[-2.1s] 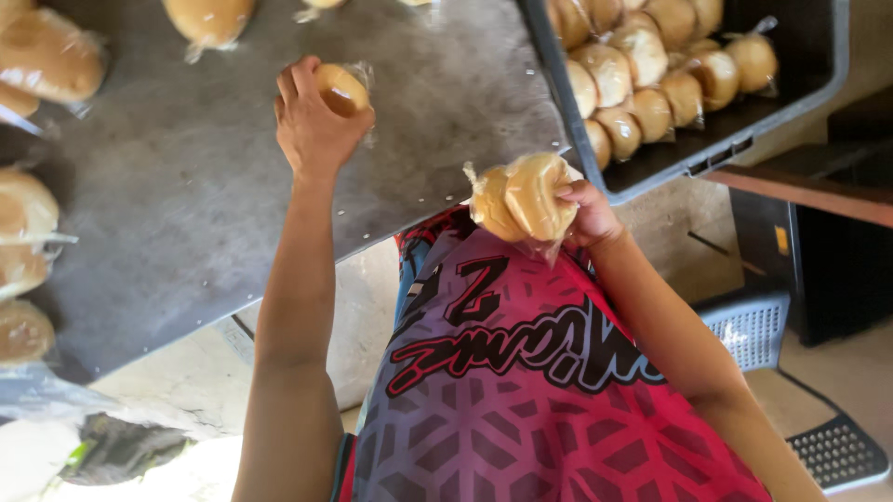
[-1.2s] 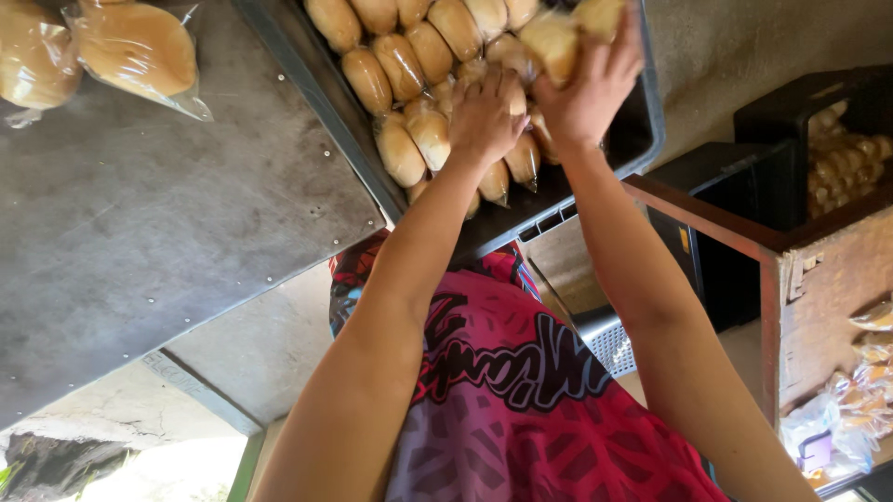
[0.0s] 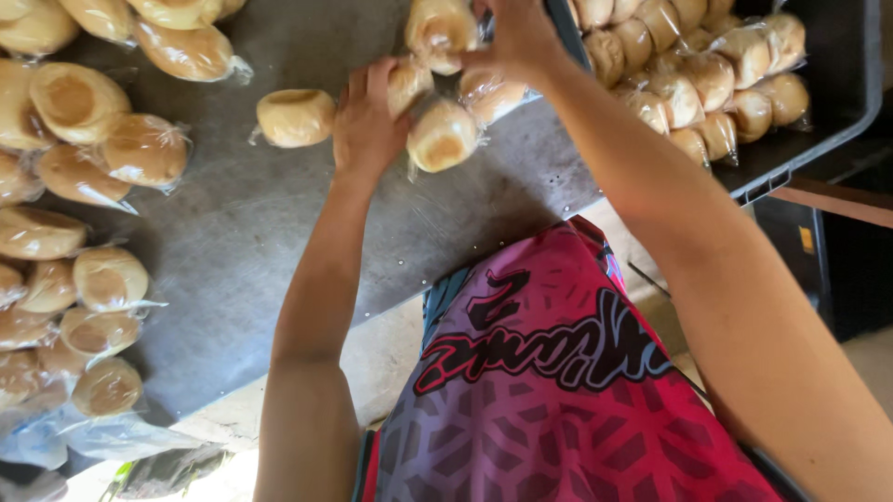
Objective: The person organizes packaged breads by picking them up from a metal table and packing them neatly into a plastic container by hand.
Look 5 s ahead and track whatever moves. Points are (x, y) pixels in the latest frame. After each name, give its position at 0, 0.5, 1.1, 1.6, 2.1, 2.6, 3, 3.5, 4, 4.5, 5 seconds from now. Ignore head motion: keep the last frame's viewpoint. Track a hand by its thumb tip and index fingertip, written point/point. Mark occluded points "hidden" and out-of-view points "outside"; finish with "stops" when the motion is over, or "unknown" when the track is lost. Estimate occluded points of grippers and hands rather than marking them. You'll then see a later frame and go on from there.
wrapped bread bun: (296, 117) (296, 117) (296, 117) (331, 98) (619, 42) (574, 66) (586, 64) hidden hidden hidden hidden
wrapped bread bun: (444, 135) (459, 210) (459, 210) (459, 210) (459, 210) (459, 210) (459, 210) (474, 195) (446, 172) (480, 167) (524, 246)
wrapped bread bun: (491, 92) (491, 92) (491, 92) (491, 92) (491, 92) (491, 92) (491, 92) (491, 92) (548, 88) (519, 153) (579, 247)
wrapped bread bun: (405, 84) (373, 158) (415, 161) (537, 178) outside (636, 56) (646, 48) hidden hidden hidden hidden
wrapped bread bun: (441, 31) (410, 32) (456, 175) (590, 167) (791, 5) (657, 46) (656, 38) hidden hidden hidden hidden
left hand: (409, 115)/(388, 64) (360, 152)/(338, 133) (390, 167)/(385, 150) (344, 94)/(277, 84) (602, 98)/(603, 78) (603, 90)/(612, 22) (634, 82)/(631, 19) (552, 211)/(551, 194) (455, 190)/(430, 153) (425, 100)/(397, 85) unknown
right hand: (464, 67)/(482, 18) (402, 37)/(425, 16) (474, 176)/(444, 154) (631, 161)/(560, 134) (828, 10)/outside (650, 54)/(670, 38) (652, 63)/(668, 36) (605, 59)/(628, 11) (547, 83)/(564, 32) (537, 142)/(490, 125) (598, 267)/(535, 238)

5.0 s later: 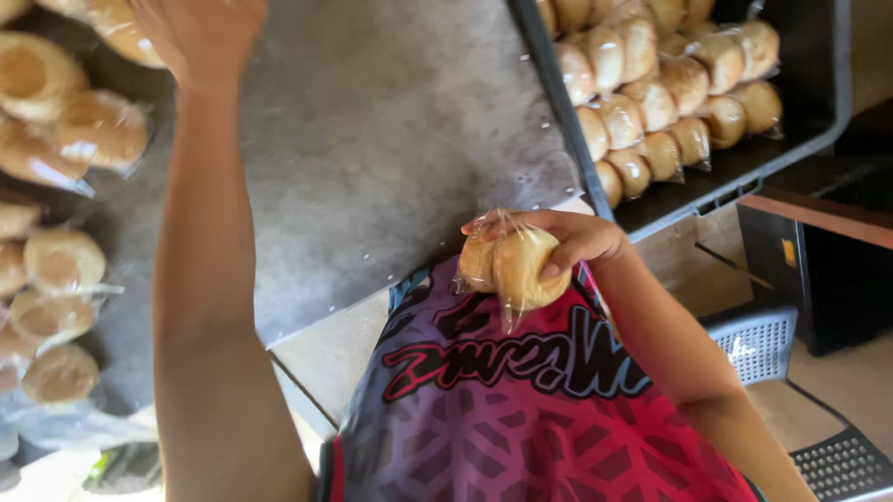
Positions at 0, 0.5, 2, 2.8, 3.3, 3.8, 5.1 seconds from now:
wrapped bread bun: (483, 259) (632, 142) hidden hidden hidden hidden hidden
wrapped bread bun: (530, 268) (682, 148) hidden hidden hidden hidden hidden
pile of wrapped bread buns: (53, 160) (53, 160) (53, 160) (53, 160) (53, 160) (51, 227) (230, 92)
wrapped bread bun: (60, 376) (60, 376) (60, 376) (60, 376) (60, 376) (100, 383) (159, 393)
right hand: (550, 287)/(490, 255) (711, 149)/(670, 118) (479, 191)/(475, 179) (320, 291)/(316, 284) (178, 398)/(174, 387) (128, 400)/(80, 404) (284, 154)/(274, 115)

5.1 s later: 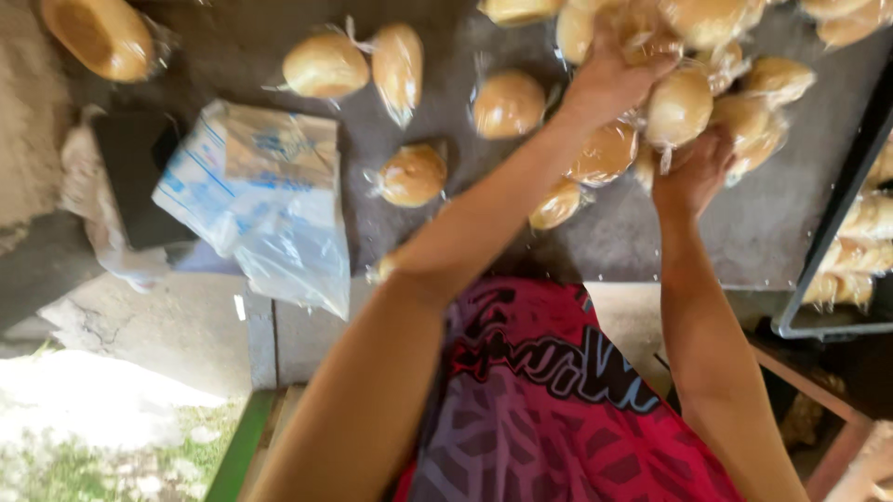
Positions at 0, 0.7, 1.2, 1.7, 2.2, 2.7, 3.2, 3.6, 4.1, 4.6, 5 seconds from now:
pile of wrapped bread buns: (656, 84) (556, 20) stops
wrapped bread bun: (384, 266) (450, 224) (618, 246) (651, 260) (708, 297) (736, 296) outside outside (839, 197) hidden hidden
wrapped bread bun: (555, 204) (532, 186) (694, 226) (679, 220) (701, 286) (727, 304) (880, 228) (877, 200) (823, 195) hidden hidden
wrapped bread bun: hidden hidden (643, 154) (643, 154) (643, 154) (627, 156) outside (839, 199) (831, 191) hidden hidden
wrapped bread bun: hidden hidden (766, 185) (766, 185) (766, 185) (766, 185) (766, 185) (766, 185) (766, 185) (770, 169) (705, 177)
wrapped bread bun: hidden (800, 180) (800, 180) (800, 180) (800, 180) (800, 180) (800, 180) (800, 180) (800, 180) (802, 174) (833, 189)
left hand: (660, 59)/(603, 13) (459, 256)/(433, 199) (622, 264)/(602, 227) (669, 277)/(649, 236) (733, 269)/(709, 259) (683, 173)/(677, 148) outside (845, 211)/(840, 196) (835, 254)/(858, 223) (768, 222)/(790, 192) (721, 190)/(702, 150)
right hand: (660, 155)/(700, 129) (530, 212)/(559, 162) (715, 259)/(755, 240) (705, 253)/(730, 235) (786, 314)/(742, 279) (825, 322)/(778, 292) outside outside (832, 210)/(862, 197) (806, 199)/(855, 169) (843, 197)/(860, 184)

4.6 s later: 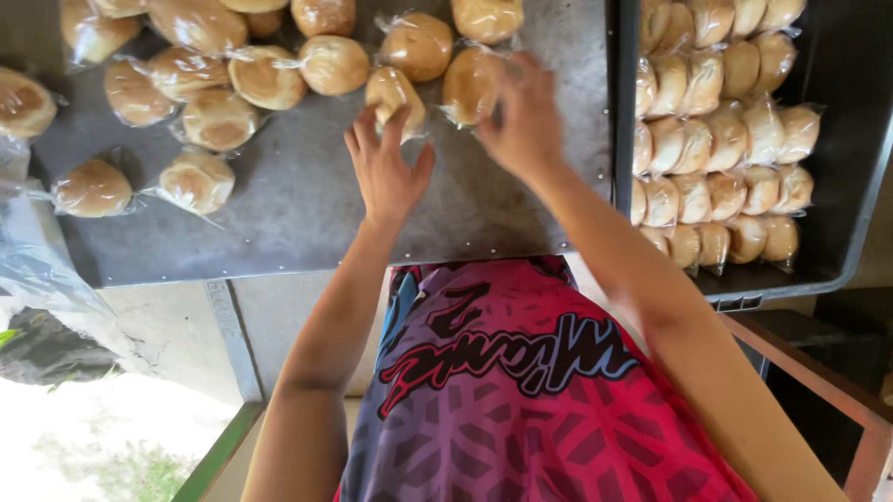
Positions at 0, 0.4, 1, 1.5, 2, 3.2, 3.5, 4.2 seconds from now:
wrapped bread bun: (393, 98) (379, 124) (500, 205) (599, 226) (792, 119) hidden hidden hidden
wrapped bread bun: (472, 86) (537, 89) (544, 207) (618, 252) (828, 156) hidden hidden hidden
wrapped bread bun: (416, 46) (416, 46) (416, 46) (416, 46) (416, 46) (448, 77) (413, 151) (389, 162)
wrapped bread bun: (487, 14) (487, 14) (487, 14) (487, 14) (487, 14) (500, 20) (452, 88) (483, 172)
wrapped bread bun: (333, 64) (333, 64) (333, 64) (379, 64) (800, 38) hidden hidden hidden
wrapped bread bun: hidden hidden hidden hidden hidden (391, 33) (388, 54) (388, 54)
left hand: (433, 151)/(416, 114) (389, 133)/(346, 100) (429, 104)/(410, 78) (404, 71)/(364, 35) (791, 39)/(774, 26) (461, 111)/(441, 57) (432, 162)/(406, 135) (404, 178)/(378, 142)
right hand: (490, 112)/(503, 63) (534, 95)/(564, 73) (569, 208)/(519, 174) (645, 264)/(592, 224) (846, 166)/(824, 130) (518, 22)/(546, 1) (454, 106)/(475, 53) (479, 185)/(510, 139)

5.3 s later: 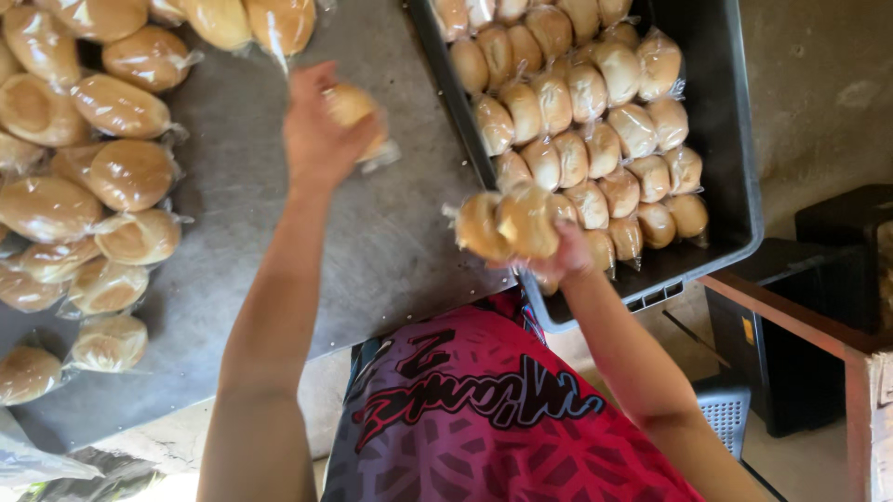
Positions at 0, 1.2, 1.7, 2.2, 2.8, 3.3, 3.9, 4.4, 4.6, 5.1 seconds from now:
wrapped bread bun: (484, 226) (560, 33) (536, 22) hidden hidden hidden hidden hidden hidden hidden
wrapped bread bun: (530, 220) (585, 11) (567, 2) hidden hidden hidden hidden hidden hidden hidden
wrapped bread bun: (352, 119) (524, 56) (505, 34) hidden hidden hidden hidden hidden hidden hidden
wrapped bread bun: (145, 59) (145, 59) (152, 80) (319, 166) (328, 222) (370, 263) (433, 229) (550, 194) (567, 183) outside
wrapped bread bun: (138, 236) (138, 236) (138, 236) (138, 236) (247, 269) (272, 288) (377, 254) (503, 193) (519, 185) outside
wrapped bread bun: (109, 284) (109, 284) (109, 284) (109, 284) (109, 284) (109, 284) (138, 246) (284, 121) outside outside
left hand: (371, 118)/(331, 78) (514, 69)/(515, 14) (258, 111)/(206, 73) (311, 221)/(282, 191) (274, 254)/(230, 225) (283, 285)/(256, 269) (177, 239)/(103, 216) (304, 146)/(259, 116) (519, 30)/outside (617, 59)/(627, 32)
right hand: (557, 217)/(510, 196) (545, 52)/(562, 25) (526, 41)/outside (312, 184)/(338, 149) (312, 219)/(318, 187) (366, 275)/(350, 255) (453, 214)/(407, 209) (585, 191)/(532, 175) (602, 174)/(545, 159) (711, 14)/outside

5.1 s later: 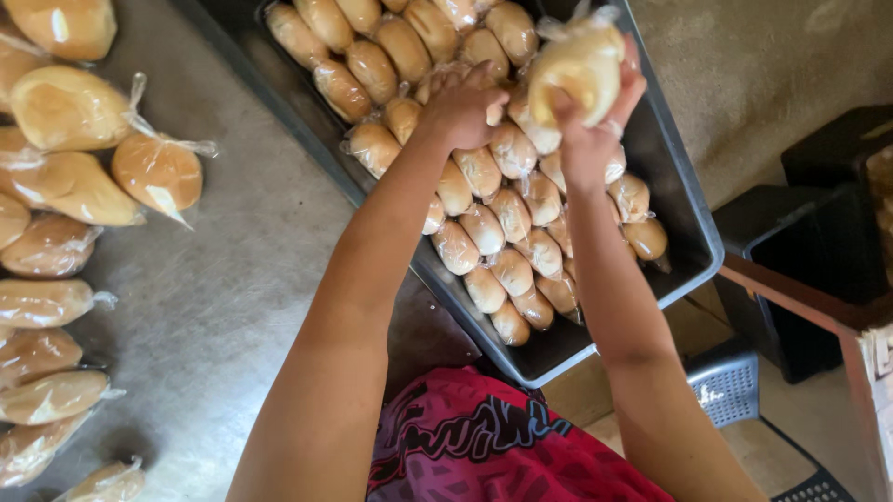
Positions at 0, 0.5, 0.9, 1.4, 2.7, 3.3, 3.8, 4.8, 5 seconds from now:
wrapped bread bun: (583, 70) (536, 46) (530, 22) (502, 51) hidden hidden hidden hidden hidden
wrapped bread bun: (550, 86) (502, 64) (498, 34) (467, 60) hidden hidden hidden hidden hidden
wrapped bread bun: (453, 86) (402, 130) hidden hidden hidden hidden hidden hidden hidden
wrapped bread bun: hidden hidden hidden hidden (184, 318) (206, 438) (217, 473) (321, 469) (375, 323)
wrapped bread bun: hidden hidden hidden hidden (46, 422) (83, 432) (209, 473) (288, 471) (331, 340)
wrapped bread bun: hidden hidden hidden hidden (161, 334) (161, 334) (161, 334) (104, 395) (183, 206)
left hand: (499, 138)/(504, 105) (448, 129)/(420, 106) (438, 241)/(411, 197) (186, 473)/(159, 489) (66, 418)/(8, 434) (40, 452)/(47, 424) (193, 435)/(184, 415) (123, 393)/(58, 429) (195, 252)/(134, 216)
right hand: (563, 103)/(602, 68) (491, 97)/(517, 42) (499, 66)/(520, 19) (442, 106)/(469, 61) (163, 328)/(176, 284) (206, 450)/(199, 412) (210, 492)/(197, 430) (340, 492)/(294, 474) (385, 321)/(341, 292)

